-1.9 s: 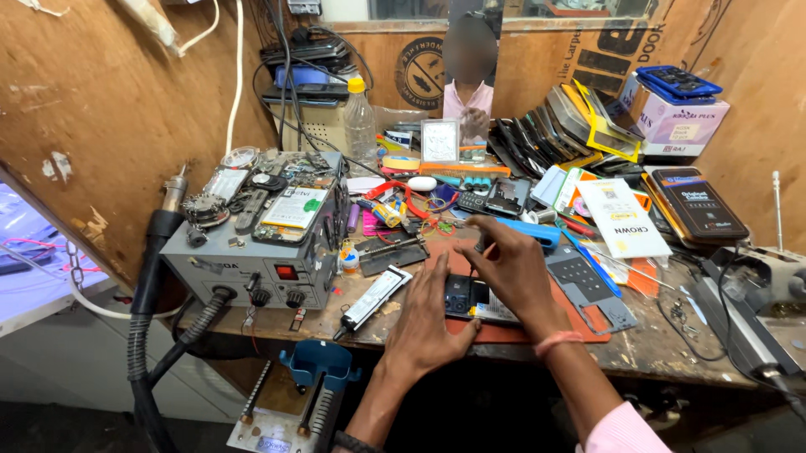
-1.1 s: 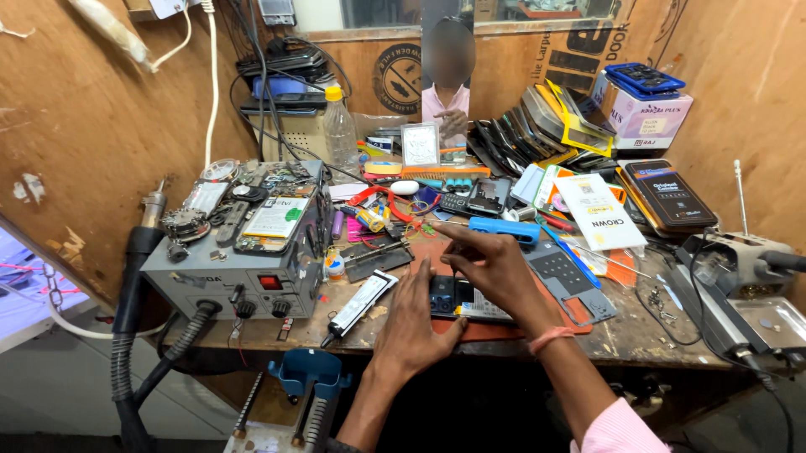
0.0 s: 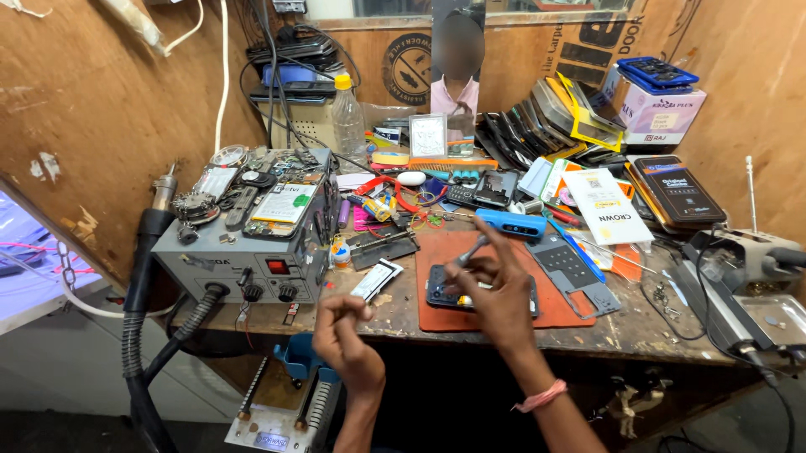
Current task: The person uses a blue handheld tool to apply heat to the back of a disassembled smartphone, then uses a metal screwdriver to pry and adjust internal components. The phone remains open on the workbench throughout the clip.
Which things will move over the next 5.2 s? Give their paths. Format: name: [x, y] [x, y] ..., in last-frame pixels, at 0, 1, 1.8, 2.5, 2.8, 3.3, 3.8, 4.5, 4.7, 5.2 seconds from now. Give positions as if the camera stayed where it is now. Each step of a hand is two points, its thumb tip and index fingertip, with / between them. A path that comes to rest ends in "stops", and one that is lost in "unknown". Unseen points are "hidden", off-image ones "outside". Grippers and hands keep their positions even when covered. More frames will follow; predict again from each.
metal precision screwdriver: [467, 255] [426, 273] [577, 284] [572, 289] [572, 289] [572, 290] [571, 285] [552, 278] [543, 278] [555, 280]
left hand: [349, 311]/[359, 304] [366, 328]/[378, 330] [526, 315]/[528, 302] [525, 316]/[527, 302] [525, 316]/[527, 302] [525, 317]/[527, 303] [524, 316]/[536, 304] [524, 318]/[527, 302] stops
right hand: [451, 271]/[477, 218] [410, 288]/[429, 238] [574, 285]/[604, 252] [566, 286]/[594, 258] [565, 284]/[592, 260] [564, 285]/[594, 261] [555, 285]/[585, 249] [537, 282]/[541, 250] [538, 292]/[531, 243] [544, 290]/[551, 256]

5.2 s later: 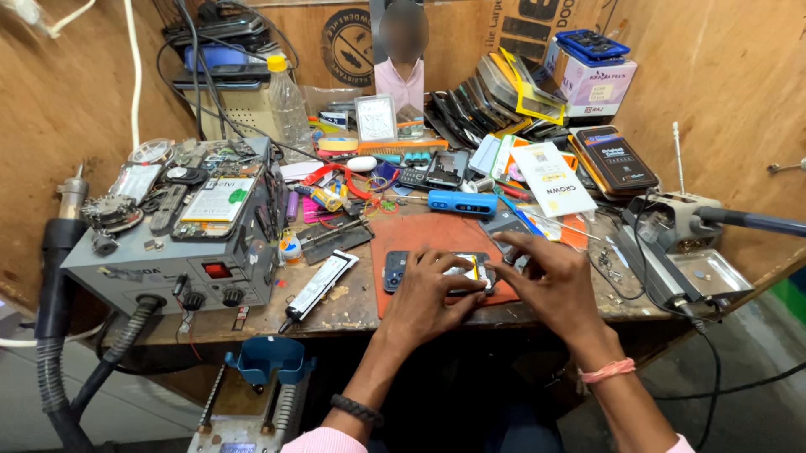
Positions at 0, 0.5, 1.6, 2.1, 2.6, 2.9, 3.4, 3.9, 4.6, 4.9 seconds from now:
metal precision screwdriver: [508, 259] [503, 255] [392, 255] [383, 259] [456, 245] [529, 235] stops
left hand: [481, 301]/[484, 288] [480, 300]/[483, 287] [348, 308]/[350, 294] [344, 312]/[349, 288] [368, 301]/[374, 281] [484, 295]/[484, 276] [491, 297]/[479, 263] [491, 295]/[473, 258] [497, 297]/[478, 248] [509, 296]/[485, 255]
right hand: [498, 271]/[502, 235] [501, 274]/[495, 229] [379, 268]/[402, 212] [372, 272]/[390, 220] [441, 254]/[473, 211] [520, 233]/[552, 204] [512, 232]/[539, 203] stops

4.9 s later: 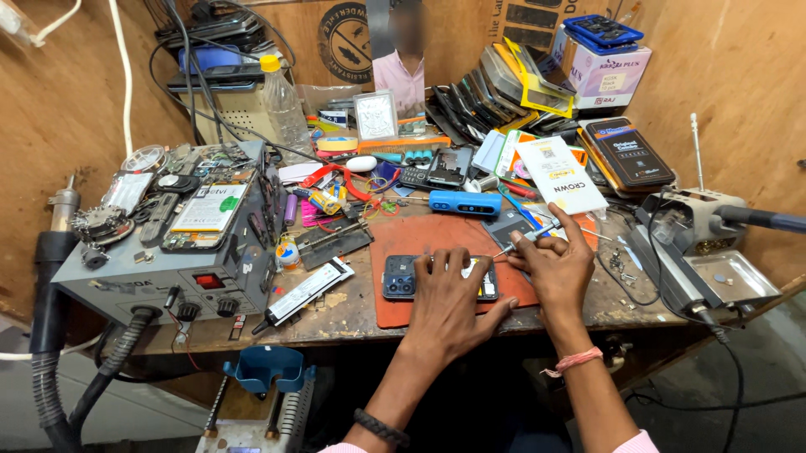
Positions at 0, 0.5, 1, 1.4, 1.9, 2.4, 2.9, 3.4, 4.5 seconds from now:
metal precision screwdriver: [529, 237] [538, 237] [523, 237] [525, 237] [501, 241] [502, 230] [501, 226] [503, 224] [503, 247]
left hand: [512, 305]/[487, 261] [510, 302]/[484, 258] [508, 302]/[484, 263] [508, 302]/[484, 263] [505, 302]/[483, 262] [505, 304]/[481, 265] [470, 287]/[468, 250] [467, 283]/[468, 254] [442, 302]/[445, 280]
right hand: [516, 237]/[548, 204] [525, 234]/[565, 203] [512, 239]/[547, 198] [511, 238]/[546, 198] [494, 243]/[501, 198] [493, 234]/[498, 202] [484, 234]/[488, 184] [487, 232]/[497, 187] [493, 255]/[495, 204]

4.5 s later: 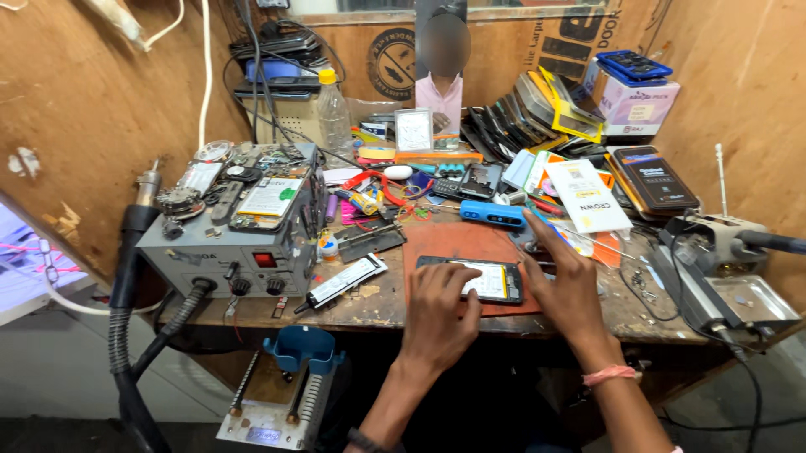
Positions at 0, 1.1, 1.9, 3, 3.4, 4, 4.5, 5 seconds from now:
metal precision screwdriver: [531, 248] [540, 257] [540, 259] [544, 260] [545, 260] [550, 259] [553, 261] [558, 260]
small dark magnet piece with screws: [171, 230] [171, 230] [168, 230] [173, 226] [171, 227] [203, 189] [382, 281] [388, 286]
left hand: [472, 294]/[476, 274] [159, 209]/[164, 189] [171, 224]/[152, 233] [178, 224]/[162, 223] [173, 221]/[163, 215] [192, 194]/[198, 186] [390, 286]/[380, 271] [389, 302]/[379, 274]
right hand: [521, 256]/[527, 208] [523, 263]/[552, 224] [524, 263]/[555, 226] [528, 263]/[562, 227] [529, 263]/[563, 226] [533, 263]/[573, 227] [535, 263]/[574, 228] [541, 259]/[583, 228]

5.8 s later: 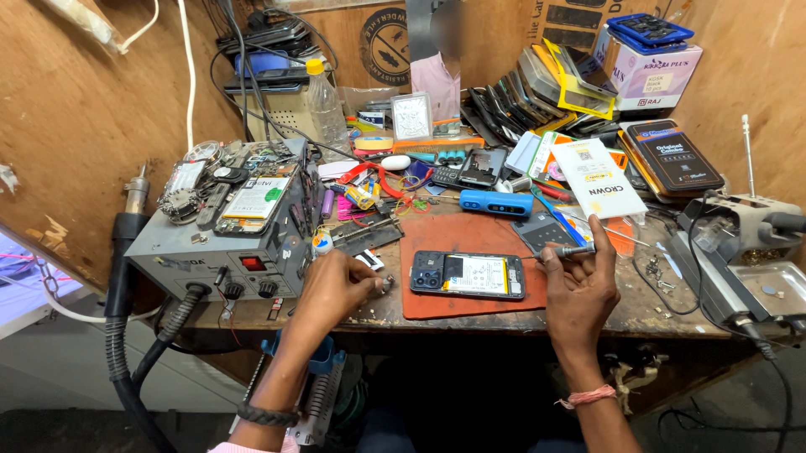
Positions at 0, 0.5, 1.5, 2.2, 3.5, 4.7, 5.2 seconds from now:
metal precision screwdriver: [565, 252] [568, 251] [573, 253] [569, 251] [463, 214] [572, 249] [563, 257]
left hand: [378, 281]/[374, 275] [376, 284]/[373, 273] [374, 283]/[369, 280] [445, 231]/[445, 223] [427, 261]/[428, 235] [502, 306]/[516, 281] [484, 294]/[496, 268]
right hand: [547, 252]/[593, 216] [547, 250]/[594, 215] [552, 250]/[598, 216] [551, 250]/[597, 215] [455, 216]/[473, 174] [562, 248]/[597, 214] [556, 258]/[583, 223]

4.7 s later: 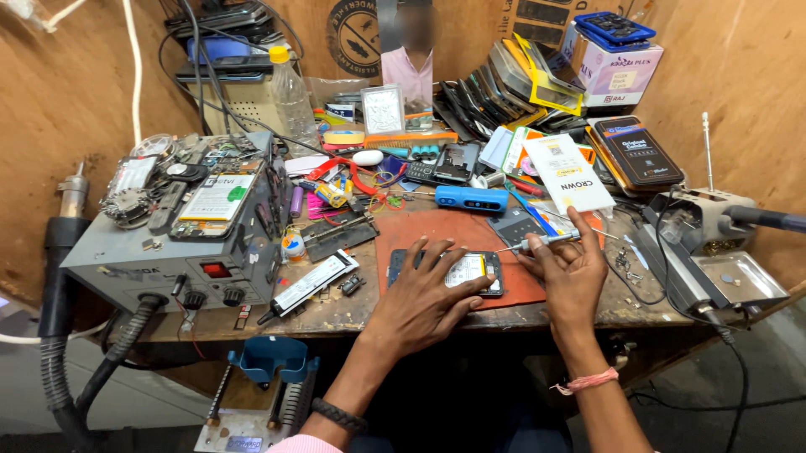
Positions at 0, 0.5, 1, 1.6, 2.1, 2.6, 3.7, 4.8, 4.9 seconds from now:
metal precision screwdriver: [543, 242] [534, 251] [533, 254] [537, 255] [533, 254] [517, 252] [531, 254] stops
left hand: [477, 302]/[490, 276] [458, 290]/[470, 263] [461, 287]/[469, 265] [463, 287]/[468, 266] [468, 295]/[482, 265] [471, 296]/[485, 266] [469, 295]/[480, 264] stops
right hand: [533, 241]/[566, 207] [528, 252]/[553, 216] [526, 253]/[552, 217] [527, 254]/[555, 217] [520, 254]/[552, 213] [507, 255]/[531, 203] [518, 251]/[555, 215] [514, 242]/[544, 220] [513, 242]/[545, 221]

